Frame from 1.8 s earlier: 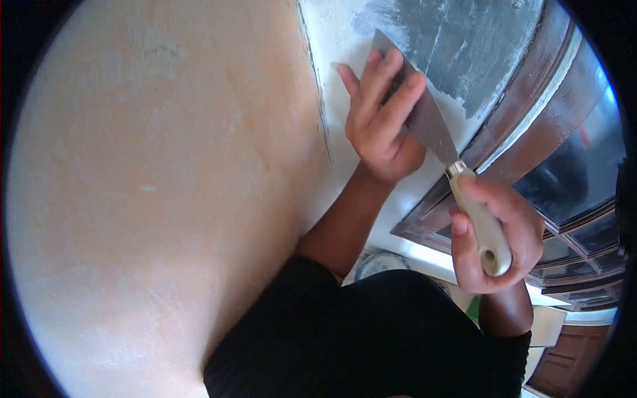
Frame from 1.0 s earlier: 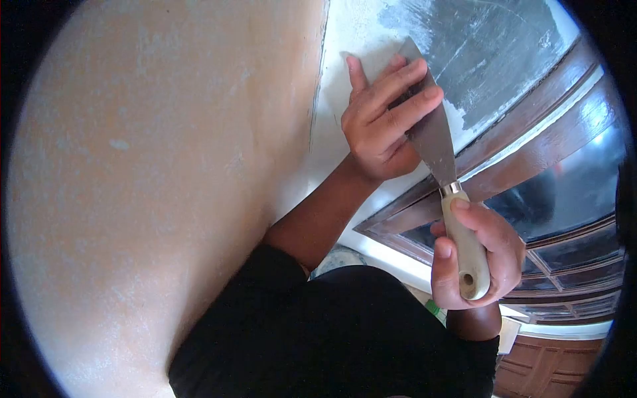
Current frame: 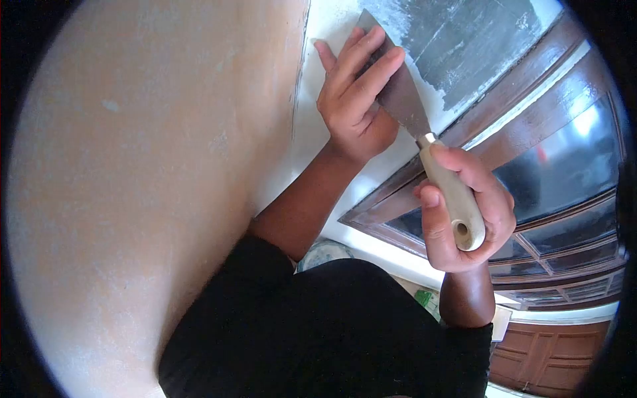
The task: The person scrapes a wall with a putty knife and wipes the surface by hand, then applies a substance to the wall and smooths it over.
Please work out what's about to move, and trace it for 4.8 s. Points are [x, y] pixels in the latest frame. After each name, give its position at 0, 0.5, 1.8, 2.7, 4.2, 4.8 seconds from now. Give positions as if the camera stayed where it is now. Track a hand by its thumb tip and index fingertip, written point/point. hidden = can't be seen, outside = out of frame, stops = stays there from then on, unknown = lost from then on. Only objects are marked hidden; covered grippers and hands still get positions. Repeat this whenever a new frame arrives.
putty knife with cream handle: [416, 124] [427, 150] [430, 139] [426, 137] [439, 202] [409, 262]
left hand: [385, 91]/[404, 57] [416, 105]/[430, 86] [415, 91]/[425, 75] [406, 88]/[418, 69] [437, 163]/[450, 157] [390, 236]/[390, 235]
right hand: [432, 184]/[442, 146] [424, 218]/[439, 188] [435, 203]/[447, 173] [431, 206]/[444, 170] [431, 264]/[448, 237] [419, 301]/[431, 283]

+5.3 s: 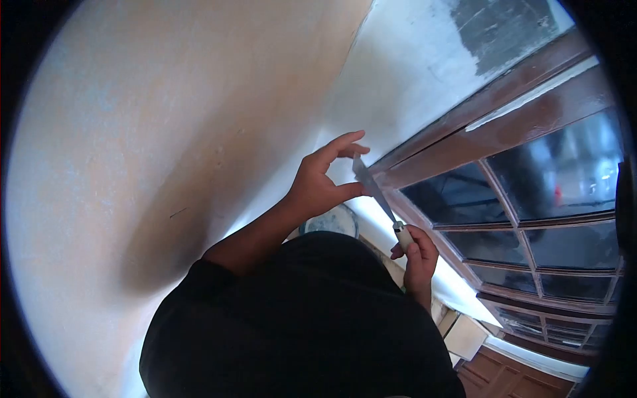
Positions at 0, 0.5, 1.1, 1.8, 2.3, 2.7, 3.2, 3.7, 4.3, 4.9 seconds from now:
putty knife with cream handle: [383, 204] [398, 214] [416, 227] [371, 238] [399, 251] [419, 267] [430, 276] [432, 248] [455, 187] [501, 57]
left hand: [368, 191]/[366, 141] [339, 178]/[341, 160] [390, 235]/[380, 175] [345, 188]/[342, 173] [357, 226]/[366, 212] [396, 260]/[395, 259] [412, 270]/[411, 273] [398, 204]/[404, 214] [373, 128]/[374, 129] [486, 32]/[496, 21]
right hand: [410, 243]/[405, 225] [414, 249]/[406, 236] [433, 254]/[443, 239] [392, 265]/[401, 250] [411, 278]/[395, 273] [433, 281]/[417, 280] [444, 284]/[435, 280] [449, 272]/[444, 266] [472, 223]/[491, 212] [515, 114]/[529, 89]

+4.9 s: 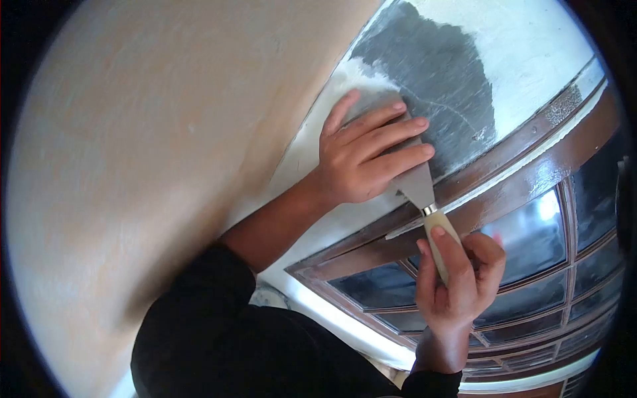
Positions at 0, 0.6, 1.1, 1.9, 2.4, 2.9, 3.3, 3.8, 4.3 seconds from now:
putty knife with cream handle: [420, 191] [395, 188] [392, 188] [392, 189] [392, 190] [386, 193] [389, 186] [379, 190] [378, 187]
left hand: [411, 157]/[424, 148] [409, 167]/[419, 151] [407, 167]/[418, 154] [405, 162]/[419, 156] [404, 164]/[418, 158] [405, 167]/[413, 155] [401, 157]/[410, 148] [398, 165]/[405, 147] [396, 167]/[403, 147]
right hand: [425, 246]/[440, 230] [388, 241]/[400, 219] [384, 241]/[388, 217] [388, 254]/[383, 223] [384, 255]/[383, 249] [376, 252]/[386, 258] [381, 245]/[389, 245] [370, 257]/[374, 255] [371, 249]/[380, 256]

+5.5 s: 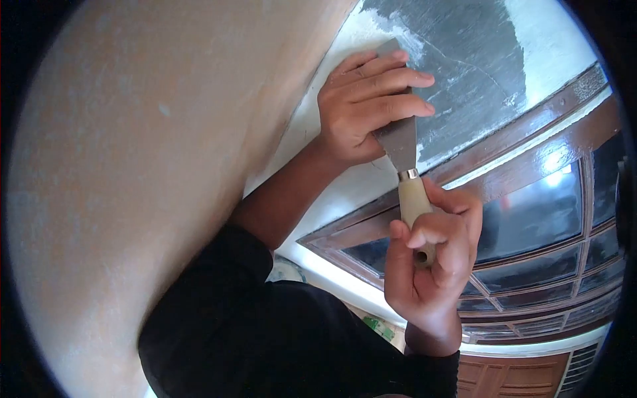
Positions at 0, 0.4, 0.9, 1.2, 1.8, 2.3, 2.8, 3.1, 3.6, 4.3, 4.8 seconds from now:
left hand: [422, 127]/[422, 105] [417, 116]/[422, 105] [416, 127]/[422, 116] [414, 119]/[419, 108] [419, 129]/[418, 112] [411, 121]/[415, 114] [412, 124]/[412, 115] [414, 129]/[416, 120] [416, 119]/[424, 114] [420, 118]/[424, 111] [423, 113]/[423, 100]
right hand: [402, 226]/[417, 237] [400, 218]/[415, 230] [393, 231]/[408, 248] [398, 217]/[411, 235] [390, 231]/[404, 250] [395, 229]/[409, 249] [392, 232]/[405, 250] [390, 238]/[403, 257] [397, 226]/[413, 251] [400, 229]/[411, 244] [400, 218]/[416, 238]

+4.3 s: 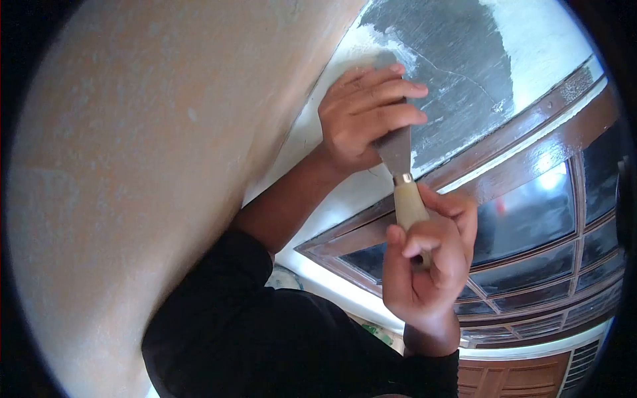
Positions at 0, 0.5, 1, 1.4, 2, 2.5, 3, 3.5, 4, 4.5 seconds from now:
putty knife with cream handle: [399, 162] [398, 155] [404, 160] [405, 157] [406, 155] [402, 150] [401, 152] [404, 154] [403, 159] [393, 146]
left hand: [413, 126]/[417, 119] [416, 121]/[416, 109] [418, 127]/[420, 116] [423, 123]/[423, 114] [416, 114]/[422, 109] [416, 112]/[419, 108] [412, 111]/[417, 108] [420, 118]/[425, 114] [413, 117]/[418, 114] [408, 111]/[410, 107]
right hand: [396, 229]/[407, 242] [396, 219]/[411, 237] [399, 227]/[413, 243] [400, 225]/[417, 241] [402, 226]/[419, 241] [404, 217]/[421, 231] [403, 218]/[419, 236] [404, 223]/[419, 241] [406, 228]/[417, 236] [402, 223]/[411, 228]

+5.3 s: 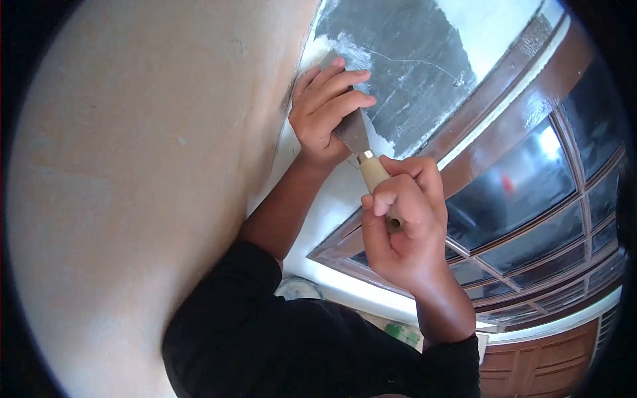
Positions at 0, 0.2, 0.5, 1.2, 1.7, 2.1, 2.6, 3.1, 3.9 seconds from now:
putty knife with cream handle: [359, 142] [381, 189] [371, 261] [361, 281] [366, 266] [326, 257] [357, 254] [353, 288] [356, 291]
left hand: [368, 108]/[372, 102] [389, 160]/[392, 154] [358, 262]/[375, 241] [358, 176]/[309, 126] [321, 284]/[330, 250] [314, 306]/[326, 274] [320, 312]/[319, 300] [322, 316]/[314, 305] [323, 331]/[318, 324]
right hand: [373, 203]/[386, 210] [379, 253]/[393, 250] [378, 291]/[384, 271] [382, 307]/[381, 291] [374, 300]/[383, 281] [352, 283]/[352, 265] [380, 282]/[382, 265] [385, 302]/[394, 286] [396, 286]/[393, 277]

